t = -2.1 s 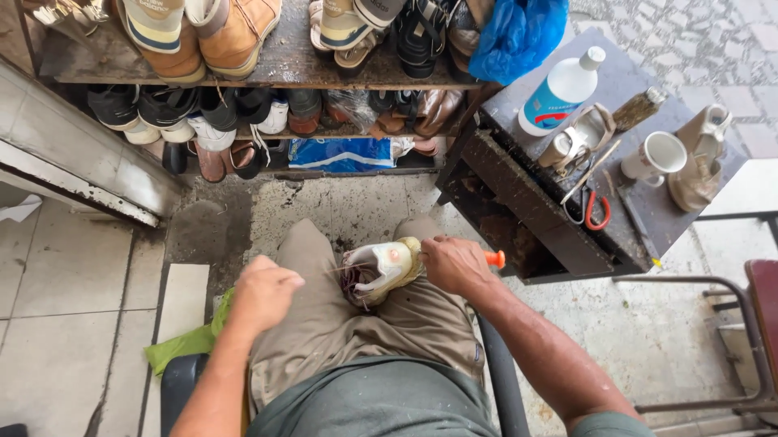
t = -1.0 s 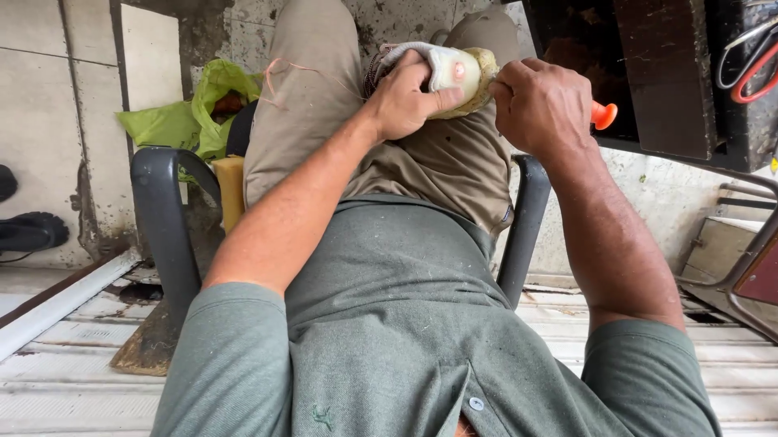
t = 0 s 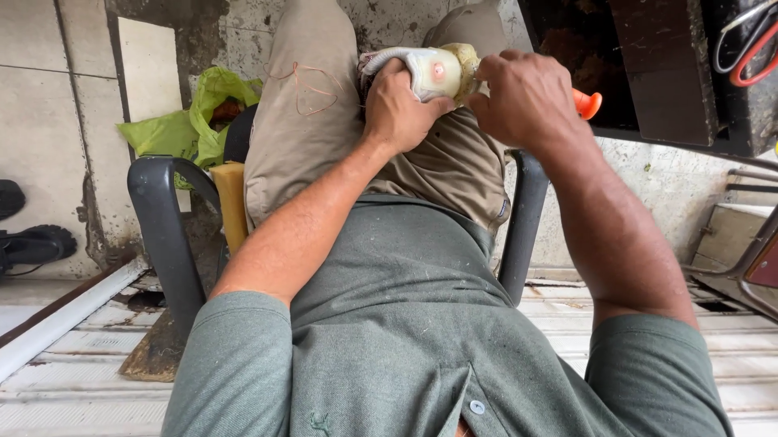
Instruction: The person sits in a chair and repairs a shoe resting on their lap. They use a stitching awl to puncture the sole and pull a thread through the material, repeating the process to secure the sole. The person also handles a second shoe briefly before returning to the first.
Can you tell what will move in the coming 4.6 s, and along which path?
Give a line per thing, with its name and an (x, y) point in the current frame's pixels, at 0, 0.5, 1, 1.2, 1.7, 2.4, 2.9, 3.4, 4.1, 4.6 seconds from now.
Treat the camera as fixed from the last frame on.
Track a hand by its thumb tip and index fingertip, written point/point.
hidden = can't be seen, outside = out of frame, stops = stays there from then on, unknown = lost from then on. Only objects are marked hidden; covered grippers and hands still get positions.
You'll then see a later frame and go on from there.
white and yellowish sneaker: (428, 75) (430, 72) (417, 85) (421, 87) (422, 68) (427, 77) (406, 93) stops
orange-handled stitching awl: (581, 104) (669, 69) (503, 169) (452, 200) stops
thin orange thread: (310, 87) (497, 68) (488, 80) (367, 89) (483, 81) (532, 94) (561, 102) (464, 109) (340, 120) (331, 111)
left hand: (453, 104)/(423, 81) (453, 103)/(416, 73) (395, 129)/(371, 91) (348, 81)/(353, 65) (465, 115)/(443, 61) (440, 117)/(430, 63) (81, 27)/(52, 6) (359, 122)/(345, 91) (248, 100)/(247, 144) (230, 101)/(233, 124)
right hand: (472, 89)/(485, 82) (498, 76)/(572, 71) (431, 182)/(445, 166) (484, 131)/(517, 123) (534, 104)/(533, 115) (504, 121)/(536, 37) (609, 112)/(623, 99) (422, 111)/(469, 81) (427, 106)/(476, 104) (424, 119)/(471, 90)

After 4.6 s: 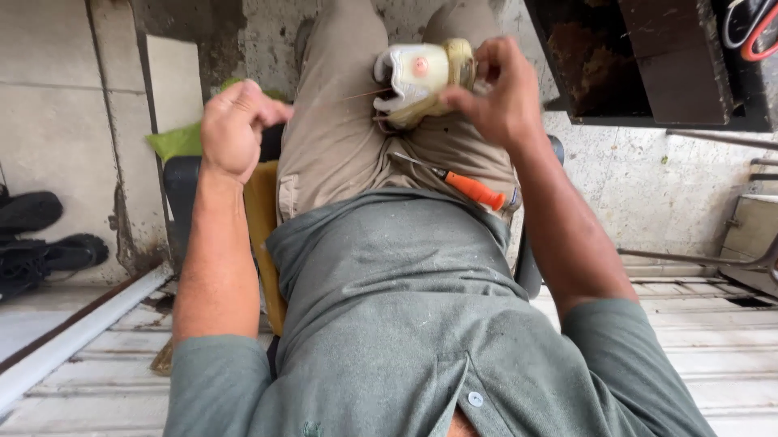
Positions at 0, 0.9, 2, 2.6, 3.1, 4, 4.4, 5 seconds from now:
white and yellowish sneaker: (421, 80) (438, 63) (438, 68) (439, 68) (440, 69) (441, 68) (432, 77) (436, 73)
orange-handled stitching awl: (466, 186) (560, 152) (535, 122) (530, 127) (527, 113) (513, 99) stops
thin orange thread: (346, 98) (335, 46) (335, 46) (335, 46) (335, 46) (335, 46) hidden hidden
left hand: (253, 88)/(255, 111) (476, 89)/(440, 32) (473, 94)/(443, 40) (474, 95)/(443, 40) (474, 95)/(441, 42) (473, 95)/(439, 41) (421, 75)/(434, 24) (430, 68)/(440, 44)
right hand: (438, 100)/(483, 69) (561, 168)/(563, 147) (539, 127)/(531, 114) (541, 126)/(526, 114) (541, 115)/(524, 102) (529, 99)/(512, 90) (534, 99)/(514, 88) (526, 101)/(510, 89)

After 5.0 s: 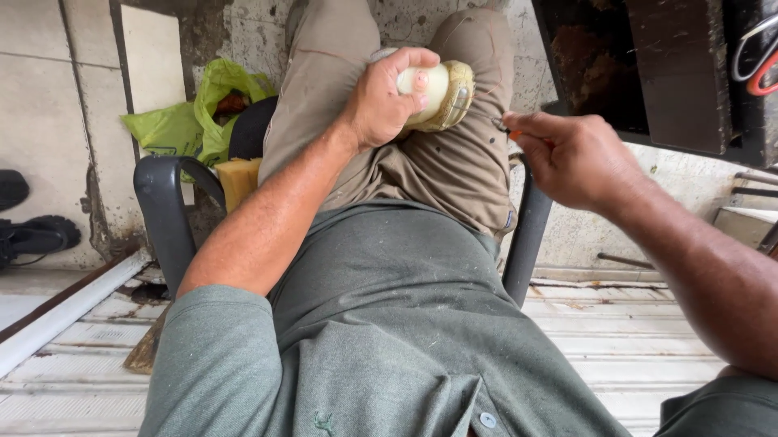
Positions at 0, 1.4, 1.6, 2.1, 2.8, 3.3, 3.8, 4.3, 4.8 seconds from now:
white and yellowish sneaker: (430, 92) (431, 99) (433, 101) (434, 96) (430, 99) (428, 98) (436, 101) (435, 104) (459, 108)
orange-handled stitching awl: (509, 130) hidden hidden (505, 126) (498, 127) (496, 126) (528, 121) (557, 117) (584, 113)
left hand: (424, 91)/(435, 66) (416, 89)/(433, 60) (416, 92)/(433, 60) (413, 92)/(432, 60) (412, 93)/(431, 65) (410, 94)/(428, 68) (416, 96)/(433, 67) (416, 94)/(430, 61) (473, 82)/(448, 11)
right hand: (520, 138)/(505, 123) (514, 136)/(497, 120) (517, 134)/(499, 121) (517, 134)/(498, 118) (511, 135)/(493, 118) (516, 142)/(488, 123) (519, 139)/(489, 122) (508, 134)/(485, 116) (501, 97)/(503, 92)

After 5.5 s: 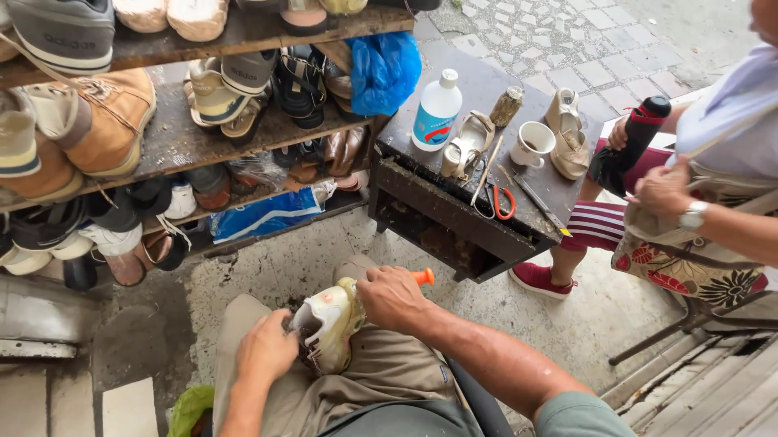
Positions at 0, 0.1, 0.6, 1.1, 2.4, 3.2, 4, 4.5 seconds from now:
white and yellowish sneaker: (326, 324) (325, 322) (325, 322) (334, 310) (329, 315) (334, 303) (322, 318) (319, 317)
orange-handled stitching awl: (419, 278) (420, 276) (418, 273) (418, 272) (410, 272) (425, 255) (409, 332) (399, 383)
left hand: (293, 332)/(293, 317) (274, 339)/(274, 339) (224, 340)/(235, 335) (337, 311)/(332, 304) (351, 323)/(317, 317) (350, 319)/(316, 310) (233, 334)/(222, 321) (312, 315)/(296, 305)
right hand: (370, 294)/(375, 299) (369, 291)/(376, 299) (364, 290)/(374, 297) (365, 293)/(373, 296) (358, 295)/(364, 297) (358, 297)/(378, 274) (378, 379)/(373, 362) (356, 294)/(361, 276)

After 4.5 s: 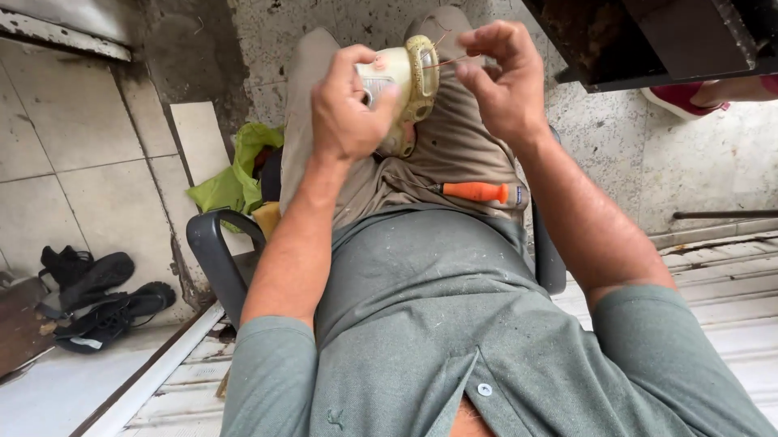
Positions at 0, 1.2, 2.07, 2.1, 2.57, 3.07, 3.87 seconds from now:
white and yellowish sneaker: (399, 91) (403, 77) (427, 101) (427, 100) (428, 103) (428, 103) (404, 99)
thin orange thread: (452, 61) (467, 81) (461, 43) (459, 46) (430, 84) (430, 77) hidden
left hand: (392, 87)/(373, 64) (442, 87)/(394, 55) (417, 115)/(384, 65) (405, 108)/(377, 64) (299, 53)/(281, 45) (258, 85)/(221, 49) (255, 111)/(256, 146)
right hand: (461, 70)/(478, 41) (486, 108)/(506, 100) (509, 33)/(501, 31) (496, 43)/(482, 24) (483, 58)/(503, 50) (495, 28)/(512, 8) (410, 81)/(441, 63)

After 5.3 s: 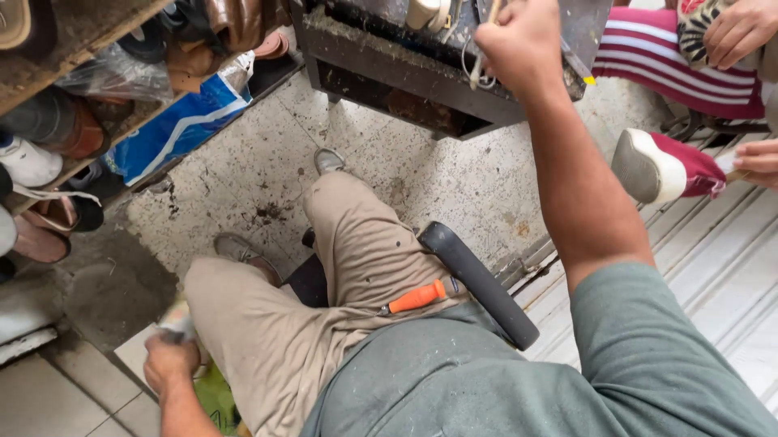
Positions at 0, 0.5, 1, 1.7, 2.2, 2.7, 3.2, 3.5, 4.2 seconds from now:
flat wooden stick: (490, 24) hidden hidden (364, 356) (392, 333) (543, 237) (649, 170) (699, 138) (629, 269)
small glue jar: hidden hidden (483, 0) (381, 339) (367, 330) (315, 273) (282, 271) (288, 273) (302, 315)
small jar lid: hidden hidden hidden (407, 333) (387, 320) hidden hidden hidden hidden
red slip-on shoe with white sole: (666, 168) (666, 168) (666, 168) (666, 168) (666, 168) (666, 168) (666, 168) (666, 168) (614, 213)
left hand: (191, 340)/(163, 339) (198, 339)/(172, 348) (267, 245)/(201, 213) (390, 385)/(399, 335) (374, 384)/(388, 347) (329, 298)/(318, 258) (296, 291)/(273, 265) (291, 281)/(278, 270) (327, 322)/(294, 292)

